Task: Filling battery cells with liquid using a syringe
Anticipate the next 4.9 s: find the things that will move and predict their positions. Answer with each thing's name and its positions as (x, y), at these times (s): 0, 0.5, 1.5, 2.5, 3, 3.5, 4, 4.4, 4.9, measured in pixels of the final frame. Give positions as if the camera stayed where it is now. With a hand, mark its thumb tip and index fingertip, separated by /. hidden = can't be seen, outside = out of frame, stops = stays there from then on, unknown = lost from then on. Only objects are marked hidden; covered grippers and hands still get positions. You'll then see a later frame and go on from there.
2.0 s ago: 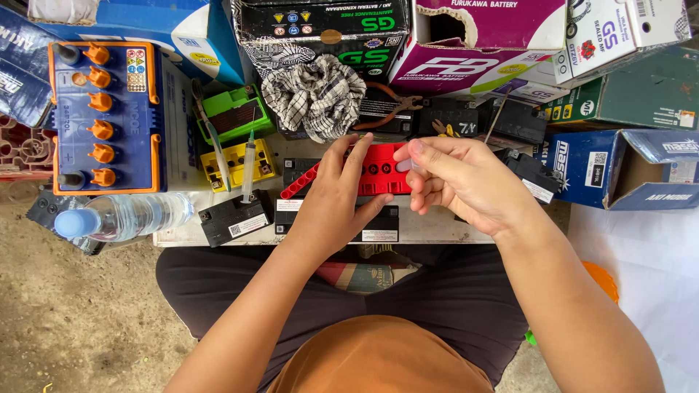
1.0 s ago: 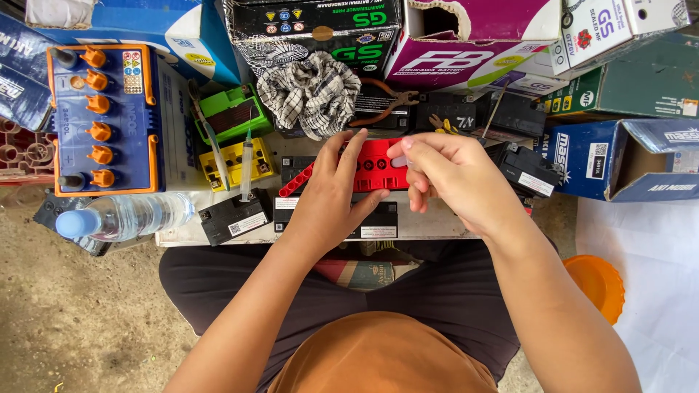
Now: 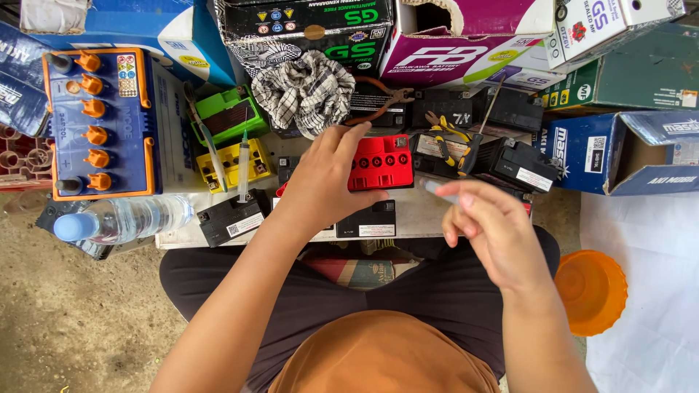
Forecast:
clear plastic syringe: (441, 191) (445, 230) (523, 246) (579, 304) (582, 306) (572, 303) (577, 296) (571, 297) (564, 294)
red-topped battery: (367, 164) (379, 176) (388, 158) stops
left hand: (379, 197)/(367, 123) (383, 207)/(384, 145) (421, 207)/(416, 143) (526, 321)/(560, 311) (543, 313)/(564, 304) (538, 299)/(546, 297) (545, 291)/(555, 298) (540, 292)/(548, 298) (541, 292)/(543, 296)
right hand: (463, 200)/(440, 184) (454, 249)/(439, 236) (497, 266)/(496, 249) (578, 319)/(574, 293) (573, 317)/(578, 299) (566, 309)/(568, 295) (564, 307)/(569, 294) (558, 304)/(563, 297) (553, 302)/(558, 297)

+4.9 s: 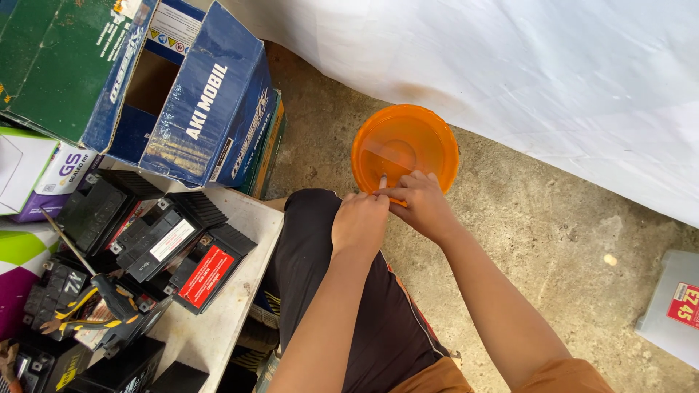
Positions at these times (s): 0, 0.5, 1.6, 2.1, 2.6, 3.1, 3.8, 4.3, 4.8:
clear plastic syringe: (382, 186) (381, 185) (384, 187) (386, 183) (365, 202) (261, 315) outside outside outside
left hand: (369, 210)/(377, 207) (370, 209)/(376, 206) (374, 209)/(373, 219) (377, 212)/(373, 223) (350, 273)/(345, 246) outside outside outside outside
right hand: (384, 203)/(382, 195) (383, 203)/(380, 193) (389, 192)/(387, 182) (389, 193)/(385, 183) (366, 206)/(351, 195) (257, 325)/(241, 312) outside outside outside

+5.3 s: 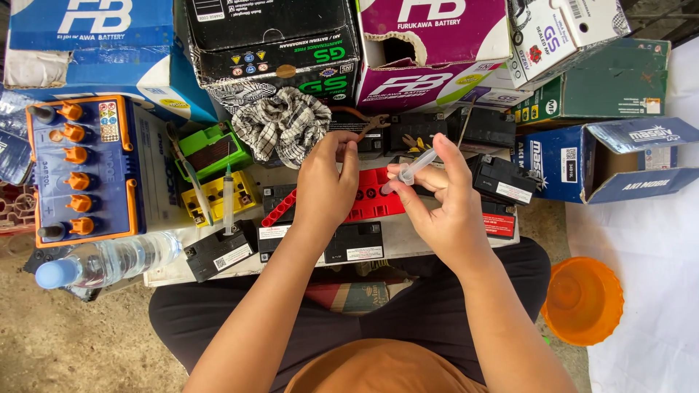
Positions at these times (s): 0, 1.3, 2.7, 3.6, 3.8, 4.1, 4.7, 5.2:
clear plastic syringe: (412, 170) (412, 176) (418, 180) (418, 182) (417, 182) (416, 182) (442, 168) (406, 182)
right hand: (395, 185)/(439, 132) (400, 187)/(441, 146) (411, 188)/(447, 155) (412, 191)/(445, 161) (411, 190)/(442, 161) (410, 190)/(435, 162) (430, 176)/(489, 141) (399, 190)/(428, 157)

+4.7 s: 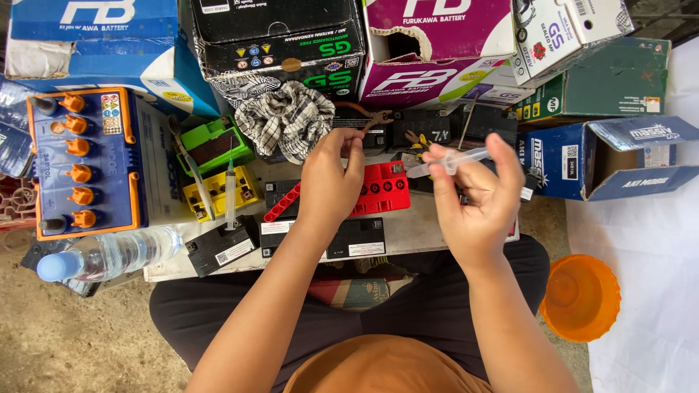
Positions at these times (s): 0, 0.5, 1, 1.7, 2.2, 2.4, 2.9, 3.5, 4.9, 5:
clear plastic syringe: (448, 163) (412, 177) (405, 177) (407, 176) (405, 179) (405, 179) (406, 180) (457, 214) (419, 252) (419, 253)
red-topped battery: (366, 189) (366, 189) (366, 189) (366, 189) (366, 189) (366, 189) (366, 189) (366, 189) (370, 209) (370, 206)
left hand: (353, 144)/(360, 139) (353, 145)/(360, 140) (353, 145)/(360, 140) (353, 144)/(360, 140) (354, 144)/(359, 140) (354, 144)/(358, 139) (354, 145)/(358, 140) (394, 164)/(371, 139) (374, 233)/(375, 179) (372, 231)/(373, 175)
right hand: (436, 172)/(496, 136) (404, 186)/(434, 152) (398, 185)/(422, 157) (397, 185)/(415, 163) (399, 184)/(414, 166) (398, 185)/(412, 167) (399, 183)/(411, 166) (455, 219)/(483, 198) (414, 259)/(428, 238) (413, 259)/(429, 237)

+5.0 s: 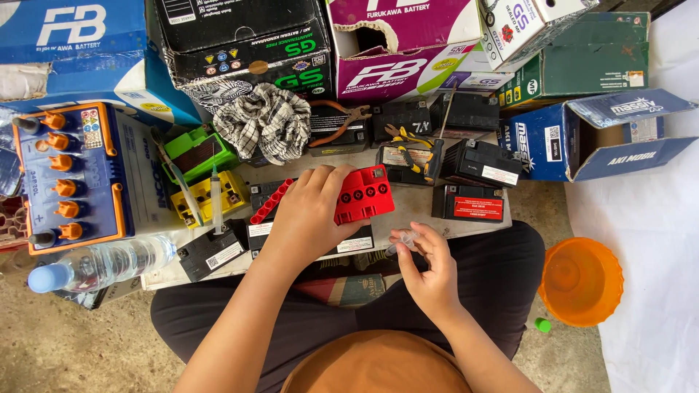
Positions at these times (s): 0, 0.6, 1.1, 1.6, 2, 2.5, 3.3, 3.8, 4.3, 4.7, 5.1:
clear plastic syringe: (404, 240) (412, 239) (415, 238) (502, 230) (548, 273) (578, 300) (572, 290) (562, 284) (562, 283) (560, 281) (574, 286)
red-topped battery: (349, 198) (341, 179) (338, 178) (325, 159) stops
left hand: (356, 223)/(350, 167) (352, 207)/(344, 148) (352, 207)/(344, 148) (449, 251)/(465, 237) (522, 303)/(553, 294) (550, 296)/(552, 303) (527, 301)/(542, 296) (526, 297)/(537, 292) (532, 297)/(539, 289) (532, 300)/(538, 288) (545, 286)/(551, 286)
right hand: (399, 247)/(412, 224) (405, 246)/(415, 224) (408, 245)/(417, 223) (473, 245)/(468, 238) (533, 277)/(554, 258) (551, 299)/(577, 285) (565, 296)/(572, 291) (551, 290)/(559, 284) (549, 289)/(558, 284) (545, 288)/(555, 282) (555, 290)/(570, 283)

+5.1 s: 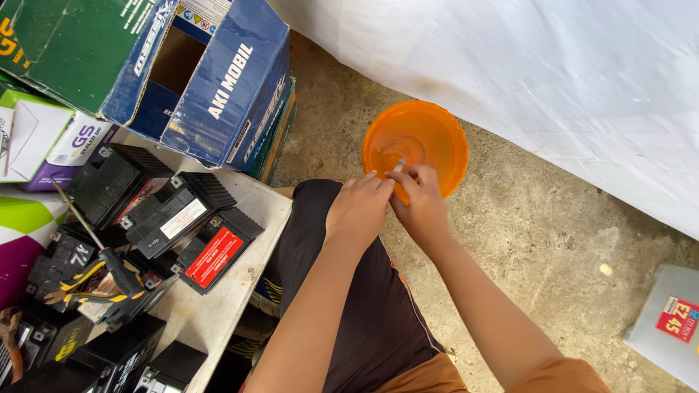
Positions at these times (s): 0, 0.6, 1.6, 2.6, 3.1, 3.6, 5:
left hand: (379, 197)/(385, 190) (390, 201)/(395, 189) (384, 203)/(392, 189) (384, 205)/(387, 188) (379, 188)/(385, 185) (379, 182)/(385, 179) (379, 182)/(388, 183)
right hand: (390, 189)/(390, 175) (393, 202)/(390, 182) (399, 191)/(392, 172) (396, 191)/(386, 177) (392, 191)/(385, 174) (391, 183)/(386, 173) (400, 163)/(394, 159)

